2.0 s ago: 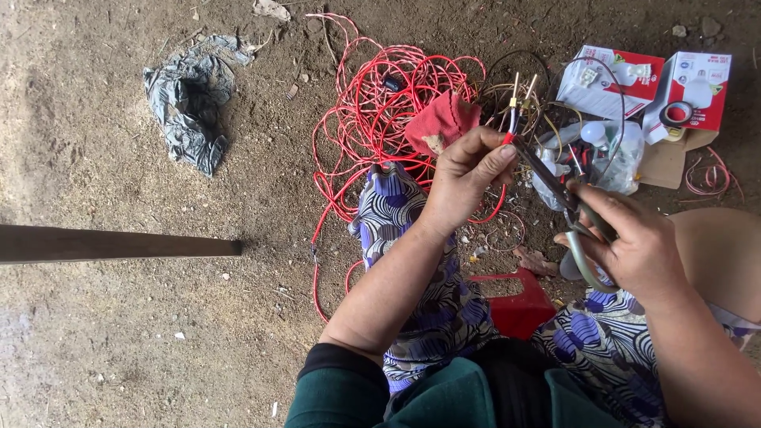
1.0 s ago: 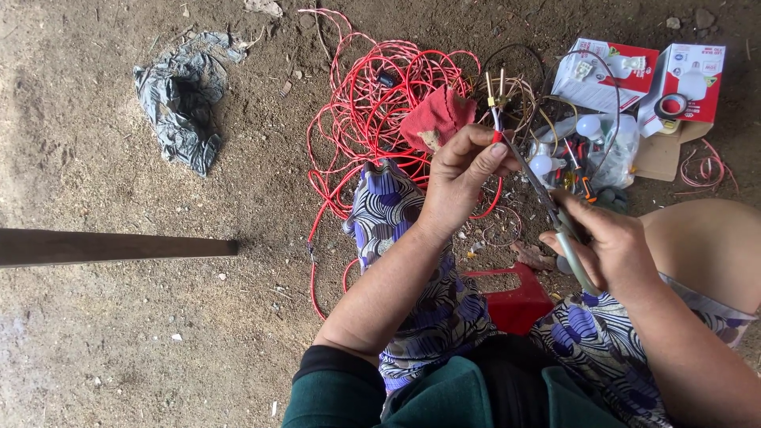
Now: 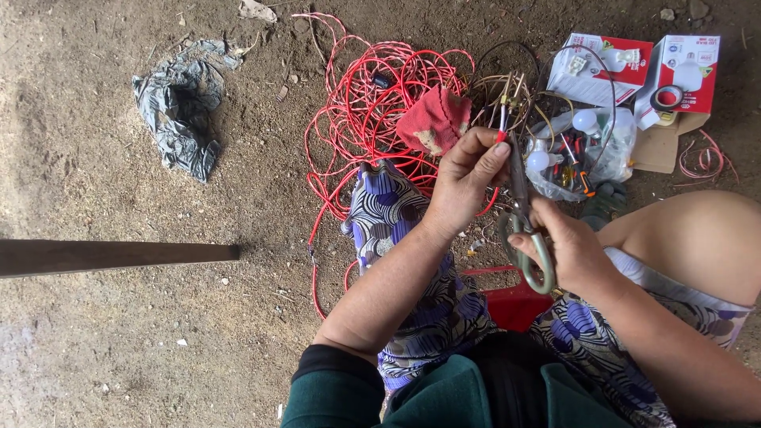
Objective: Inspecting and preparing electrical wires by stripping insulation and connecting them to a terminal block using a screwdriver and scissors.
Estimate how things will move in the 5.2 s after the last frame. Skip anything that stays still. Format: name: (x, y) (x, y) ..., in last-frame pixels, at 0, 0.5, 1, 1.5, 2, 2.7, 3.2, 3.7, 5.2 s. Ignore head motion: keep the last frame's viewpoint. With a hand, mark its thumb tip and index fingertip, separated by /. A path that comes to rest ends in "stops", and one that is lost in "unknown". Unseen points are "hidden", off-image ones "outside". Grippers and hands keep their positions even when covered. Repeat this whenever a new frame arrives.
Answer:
large scissors with grey-green handles: (522, 214) (530, 220) (544, 221) (546, 220) (543, 218) (551, 223) (550, 217) (576, 196) (599, 198)
red cable with brass plug pins: (501, 137) (499, 136) (503, 140) (501, 141) (500, 139) (506, 136) (494, 127) (498, 131) (521, 152)
left hand: (505, 150)/(509, 151) (501, 147)/(504, 149) (507, 152)/(508, 153) (505, 151)/(510, 150) (497, 148)/(514, 144) (508, 150)/(505, 145) (486, 140)/(500, 135) (488, 137)/(507, 140) (511, 155)/(524, 166)
right hand: (514, 243)/(515, 208) (520, 240)/(513, 202) (519, 229)/(528, 214) (519, 228)/(536, 195) (515, 225)/(533, 191) (525, 226)/(532, 207) (529, 225)/(536, 201) (550, 225)/(576, 165) (580, 223)/(597, 168)

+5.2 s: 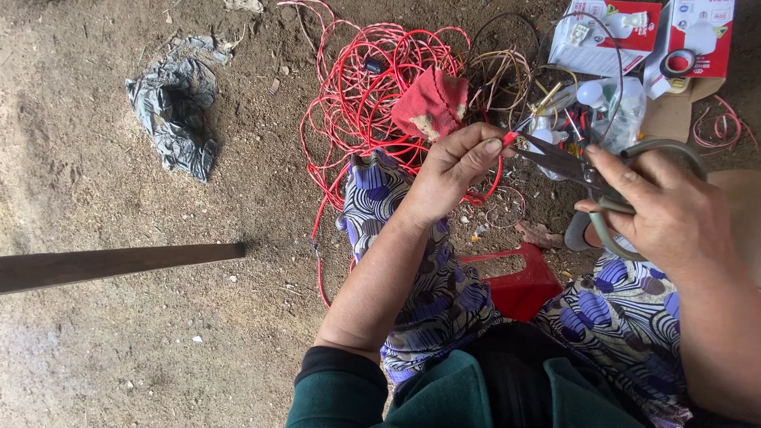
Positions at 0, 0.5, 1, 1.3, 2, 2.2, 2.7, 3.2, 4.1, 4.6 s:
large scissors with grey-green handles: (598, 182) (591, 175) (586, 168) (575, 162) (570, 157) (567, 161) (581, 162) (574, 151) (569, 160) (569, 157)
red cable with brass plug pins: (509, 139) (502, 139) (496, 138) (490, 133) (486, 117) (486, 116) (498, 114) stops
left hand: (497, 143)/(512, 154) (489, 146)/(503, 153) (487, 143)/(493, 160) (481, 138)/(488, 151) (485, 129)/(486, 131) (482, 128)/(478, 126) (490, 125)/(503, 124) (495, 134)/(508, 122) (496, 133)/(499, 140) (491, 127)/(498, 131)
right hand: (579, 208)/(595, 150) (577, 195)/(587, 147) (575, 171)/(578, 138) (571, 162)/(573, 134) (587, 156)/(569, 128) (555, 164)/(561, 136) (559, 211)/(590, 127) (565, 188)/(572, 122) (552, 192)/(567, 129) (550, 184)/(566, 126)

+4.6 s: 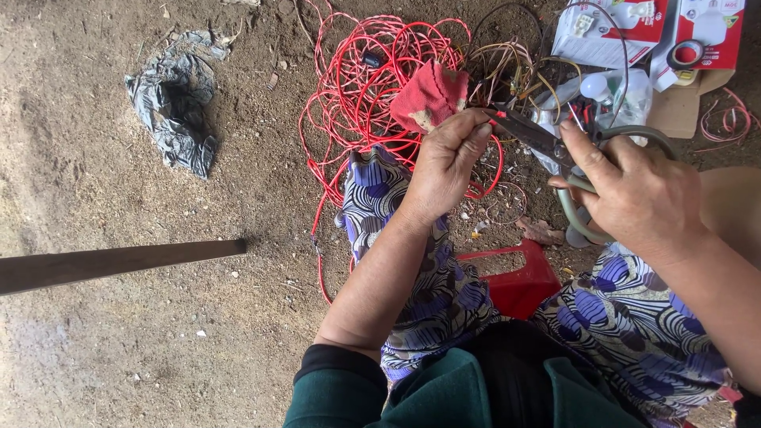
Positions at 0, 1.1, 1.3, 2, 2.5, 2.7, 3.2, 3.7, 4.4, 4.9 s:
large scissors with grey-green handles: (568, 157) (564, 157) (567, 161) (677, 113) (573, 190) (570, 182) (576, 171) (568, 152) (563, 158) (566, 160)
red cable with brass plug pins: (498, 115) (506, 122) (506, 128) (521, 142) (507, 122) (510, 124) (516, 127) (504, 123) (496, 128) (510, 124)
left hand: (487, 127)/(494, 131) (493, 134)/(501, 139) (496, 134)/(508, 129) (517, 154)/(528, 149) (510, 133)/(506, 128) (510, 135)/(506, 131) (520, 140)/(511, 139) (503, 134)/(506, 128) (497, 137)/(499, 143) (502, 139)/(501, 148)
right hand: (549, 184)/(565, 124) (538, 185)/(561, 118) (543, 179)/(570, 124) (609, 154)/(641, 104) (545, 199)/(557, 157) (543, 197)/(556, 159) (549, 187)/(557, 149) (577, 178)/(569, 125) (582, 179)/(558, 138) (586, 181)/(562, 140)

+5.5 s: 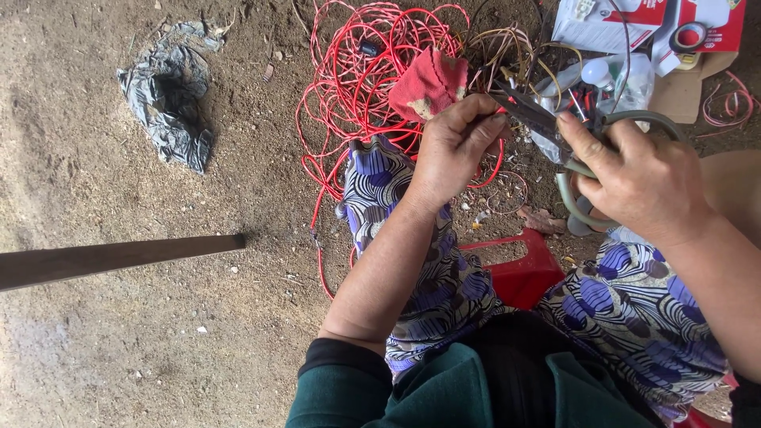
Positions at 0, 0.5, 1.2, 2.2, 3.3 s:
large scissors with grey-green handles: (566, 139) (568, 132) (613, 131) (632, 117) (676, 104)
red cable with brass plug pins: (502, 109) (517, 108) (514, 112) (510, 117) (559, 46)
left hand: (503, 119)/(502, 122) (507, 125)/(512, 120) (510, 126)/(513, 117) (510, 124)/(520, 111) (561, 42)/(575, 60)
right hand: (586, 154)/(563, 117) (542, 187)/(571, 91) (576, 152)/(609, 87) (606, 143)/(604, 100) (648, 128)/(667, 120)

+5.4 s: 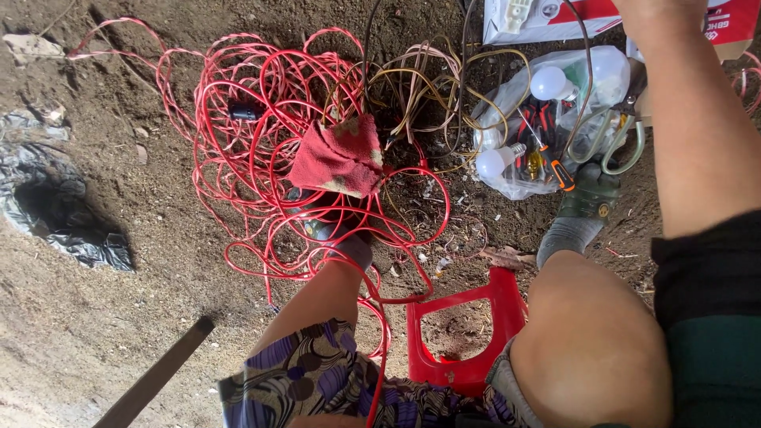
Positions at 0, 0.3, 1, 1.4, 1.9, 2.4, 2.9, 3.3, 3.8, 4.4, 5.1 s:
white plug housing half: hidden (540, 106) outside outside outside outside outside outside outside outside outside

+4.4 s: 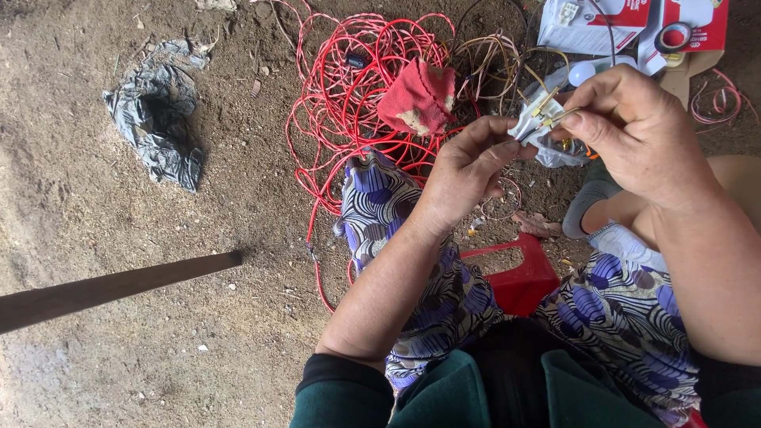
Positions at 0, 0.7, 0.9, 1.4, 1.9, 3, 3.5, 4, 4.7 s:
white plug housing half: (535, 119) (535, 122) (533, 123) (528, 124) (529, 121) (533, 124) (536, 130) (531, 134) (528, 139)
left hand: (514, 145)/(520, 128) (522, 149)/(521, 139) (521, 148)/(521, 137) (514, 143)/(513, 142) (516, 145)/(509, 143) (522, 150)/(517, 144) (526, 157)/(517, 154) (534, 153)/(529, 146) (531, 159)/(521, 153)
right hand: (565, 121)/(571, 106) (566, 126)/(570, 111) (565, 128)/(569, 113) (558, 141)/(560, 123) (561, 133)/(574, 112) (565, 128)/(570, 127) (557, 133)/(567, 134) (544, 143)/(564, 140) (540, 138)/(530, 121)

